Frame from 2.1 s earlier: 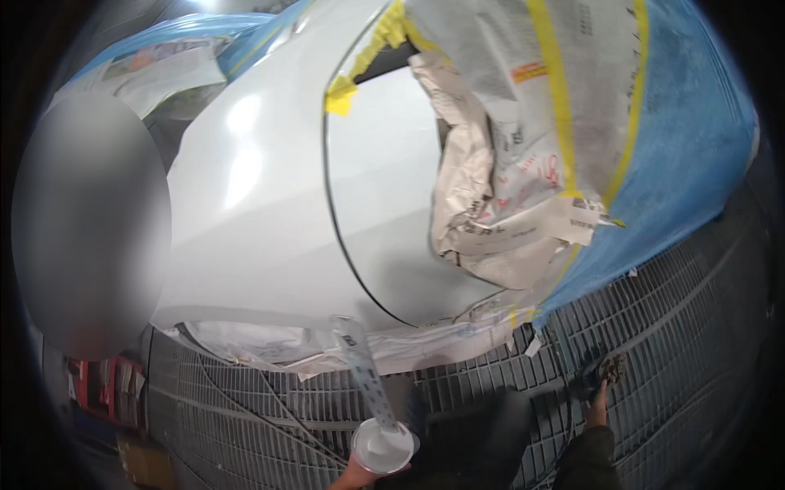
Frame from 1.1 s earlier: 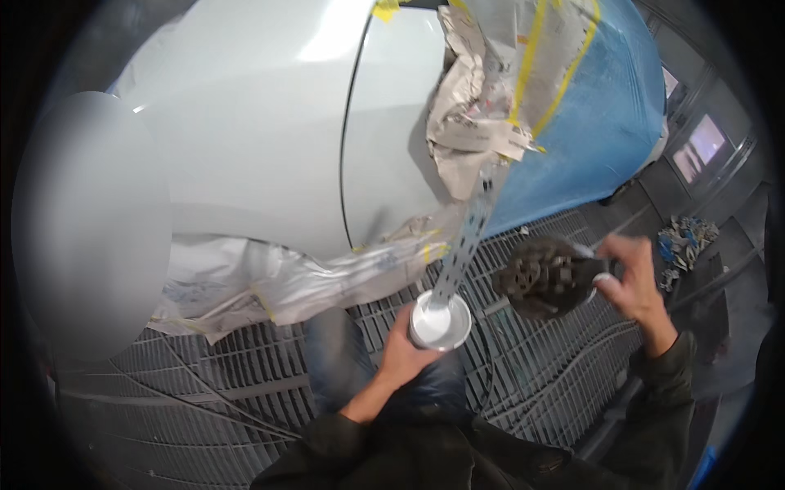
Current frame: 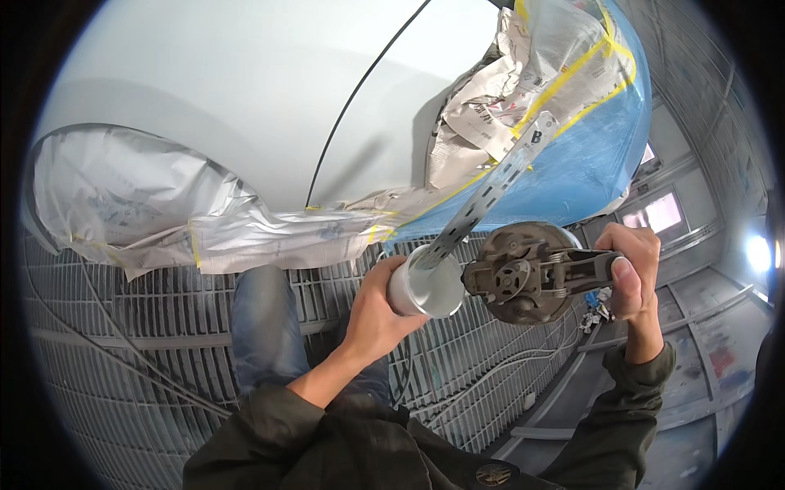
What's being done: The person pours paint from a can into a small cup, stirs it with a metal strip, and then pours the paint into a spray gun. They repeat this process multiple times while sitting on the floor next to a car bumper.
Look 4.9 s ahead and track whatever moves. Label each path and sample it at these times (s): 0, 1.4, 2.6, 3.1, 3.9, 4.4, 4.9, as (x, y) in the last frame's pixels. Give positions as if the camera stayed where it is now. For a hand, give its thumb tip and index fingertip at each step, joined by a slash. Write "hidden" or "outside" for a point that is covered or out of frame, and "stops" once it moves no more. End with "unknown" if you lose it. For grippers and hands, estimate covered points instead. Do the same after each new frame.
small plastic mixing cup: (427, 284) (450, 271) stops
metal stirring strip: (488, 194) (522, 174) (521, 179) (522, 179) (516, 178) (509, 175) (510, 179)
paint can with mixing lid and handle: (530, 271) (561, 258) (564, 256) (566, 256) (571, 245) (572, 242) (577, 241)
left hand: (427, 316)/(407, 264) (450, 302)/(430, 248) (451, 306)/(430, 251) stops
right hand: (614, 265)/(609, 259) (656, 254)/(650, 247) (650, 272)/(652, 251) (644, 280)/(650, 253) (609, 350)/(655, 270) (599, 367)/(656, 280) (616, 372)/(663, 280)

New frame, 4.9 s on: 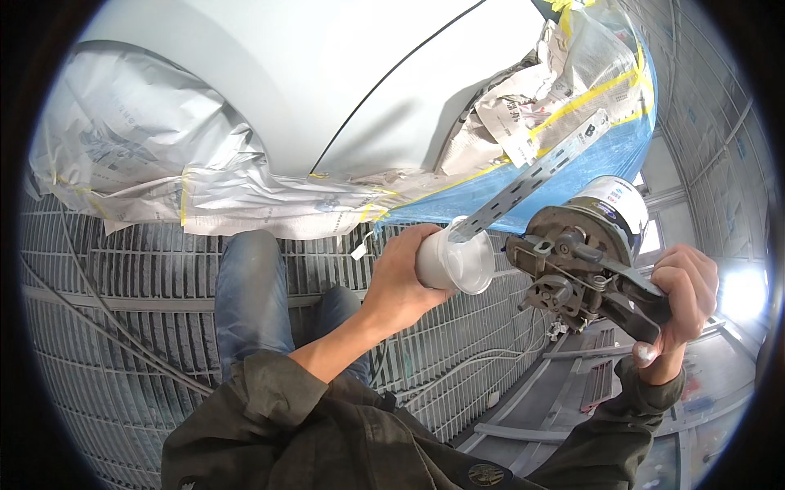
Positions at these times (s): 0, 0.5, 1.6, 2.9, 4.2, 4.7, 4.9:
small plastic mixing cup: (455, 258) (454, 259) (383, 292) (364, 311) (355, 304) (356, 297) (360, 297)
metal stirring strip: (530, 176) (528, 179) (439, 215) (474, 248) (479, 289) (463, 298) (469, 312)
paint can with mixing lid and handle: (584, 244) (585, 244) (464, 325) (433, 349) stops
left hand: (453, 290)/(439, 236) (453, 291)/(438, 236) (392, 318)/(375, 271) (371, 335)/(359, 284) (364, 324)/(346, 278) (368, 319)/(349, 272) (370, 318)/(351, 274)
right hand: (627, 357)/(662, 286) (631, 352)/(661, 283) (503, 328)/(486, 331) (445, 278)/(447, 266) (439, 302)/(437, 280) (425, 311)/(422, 287) (426, 317)/(426, 294)

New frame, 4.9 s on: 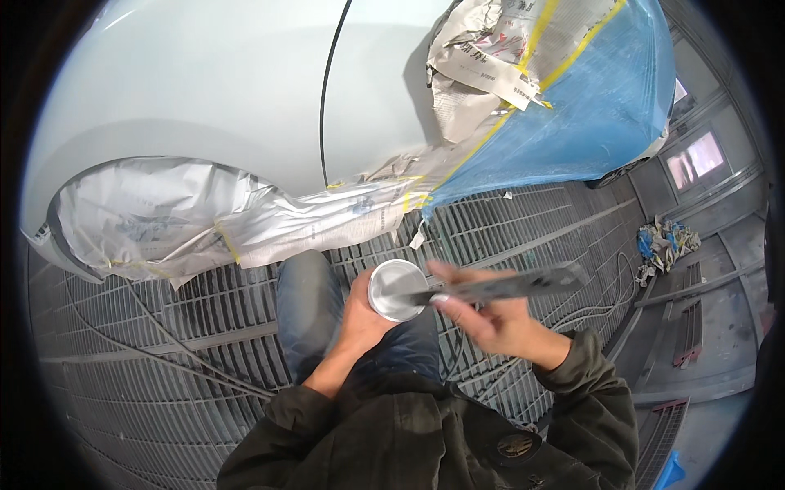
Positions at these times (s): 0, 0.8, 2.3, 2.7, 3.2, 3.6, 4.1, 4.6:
small plastic mixing cup: (399, 290) (404, 293) (399, 293) (397, 295) (396, 282) (396, 271) (395, 254) (413, 247)
metal stirring strip: (488, 289) (491, 298) (474, 293) (492, 275) (470, 260) (467, 212) (457, 184) (484, 165)
left hand: (413, 309)/(386, 269) (415, 311)/(390, 272) (412, 312)/(390, 273) (408, 312)/(388, 269) (413, 303)/(390, 260) (402, 294)/(382, 250) (410, 275)/(383, 233) (422, 275)/(394, 228)
right hand: (441, 303)/(433, 279) (441, 305)/(434, 269) (445, 297)/(438, 290) (449, 294)/(440, 276) (435, 285)/(426, 268) (433, 249)/(446, 244) (427, 224)/(449, 232) (431, 219)/(445, 212)

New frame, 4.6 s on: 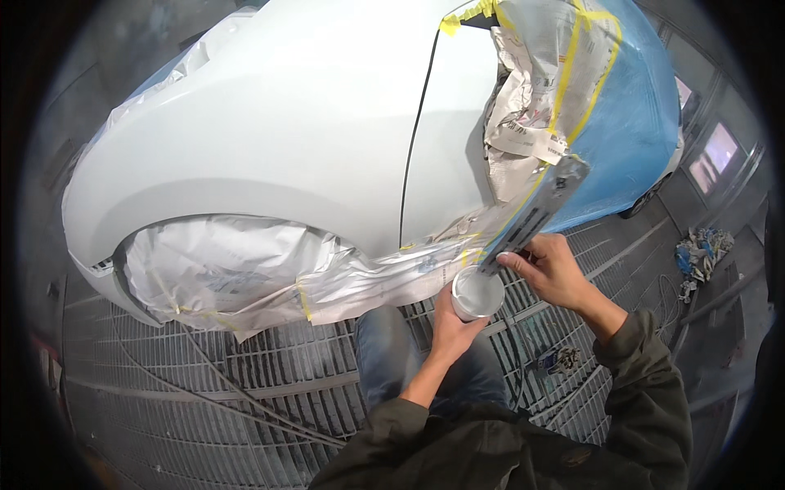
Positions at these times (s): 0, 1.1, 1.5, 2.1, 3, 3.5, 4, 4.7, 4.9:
small plastic mixing cup: (477, 294) (446, 290) (452, 289) (444, 244) (423, 179) (423, 178) (422, 175) (426, 169) (426, 168)
metal stirring strip: (530, 218) (492, 233) (505, 225) (482, 172) (441, 96) (449, 81) (438, 88) (440, 102) (445, 98)
left hand: (486, 316)/(459, 280) (467, 309)/(440, 276) (464, 312)/(446, 276) (465, 269)/(435, 236) (454, 198)/(411, 176) (456, 198)/(413, 175) (455, 194)/(414, 170) (460, 187)/(419, 162) (459, 186)/(416, 163)
right hand: (497, 265)/(505, 259) (479, 263)/(488, 265) (494, 261)/(501, 257) (480, 199)/(480, 208) (440, 114)/(450, 125) (459, 53)/(455, 67) (457, 48)/(456, 64) (441, 101)/(450, 113) (457, 81)/(456, 97)

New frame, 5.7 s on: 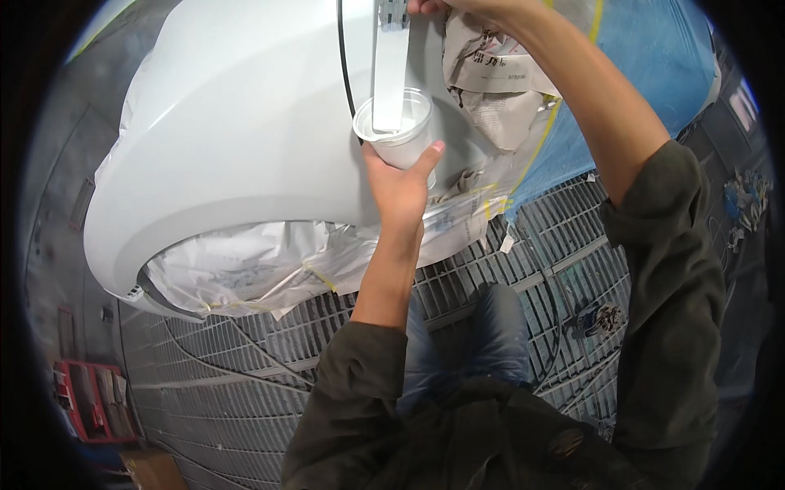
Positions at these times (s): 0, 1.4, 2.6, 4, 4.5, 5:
small plastic mixing cup: (395, 127) (396, 132) (395, 134) (446, 251) (460, 274) (464, 278)
metal stirring strip: (391, 39) (384, 8) outside (492, 181) (543, 208) (511, 227)
left hand: (441, 144)/(388, 123) (440, 149)/(387, 127) (438, 154)/(384, 130) (470, 265)/(428, 234) (485, 293)/(448, 256) (480, 298)/(457, 255)
right hand: outside (380, 46)/(382, 42) outside/(392, 1) (464, 240)/(433, 211) (504, 258)/(485, 230) (486, 278)/(461, 258)

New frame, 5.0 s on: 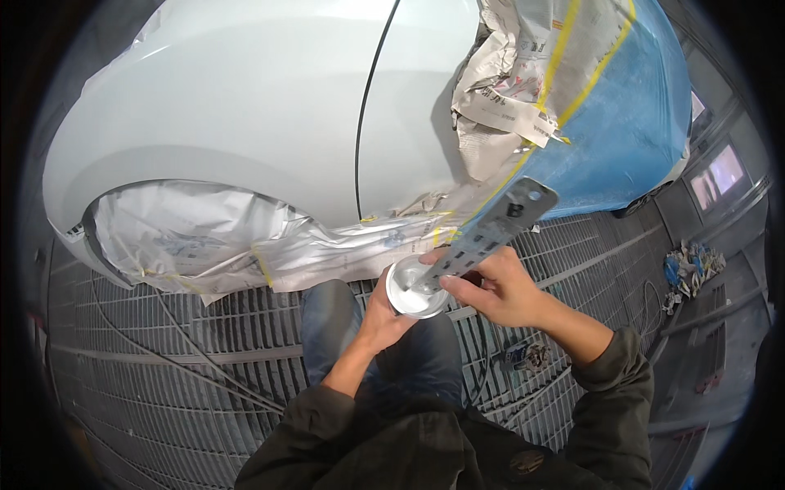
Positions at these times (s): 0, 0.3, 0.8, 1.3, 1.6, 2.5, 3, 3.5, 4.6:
small plastic mixing cup: (417, 287) (417, 269) (417, 196) (398, 143) (393, 137) (374, 144) (383, 139) (390, 137) (360, 287)
metal stirring strip: (483, 236) (498, 194) (454, 81) (432, 38) (437, 21) (426, 20) (419, 30) (434, 34) (324, 185)
left hand: (430, 308)/(413, 265) (428, 291)/(403, 248) (437, 222)/(398, 185) (426, 172)/(380, 143) (426, 155)/(376, 137) (415, 160)/(364, 140) (425, 156)/(372, 136) (431, 150)/(374, 131) (397, 311)/(376, 268)
right hand: (452, 279)/(432, 258) (459, 242)/(439, 212) (444, 126)/(463, 129) (431, 65)/(439, 67) (431, 48)/(437, 49) outside/(438, 8) (428, 22)/(426, 26) (447, 15)/(438, 23) (504, 269)/(498, 270)

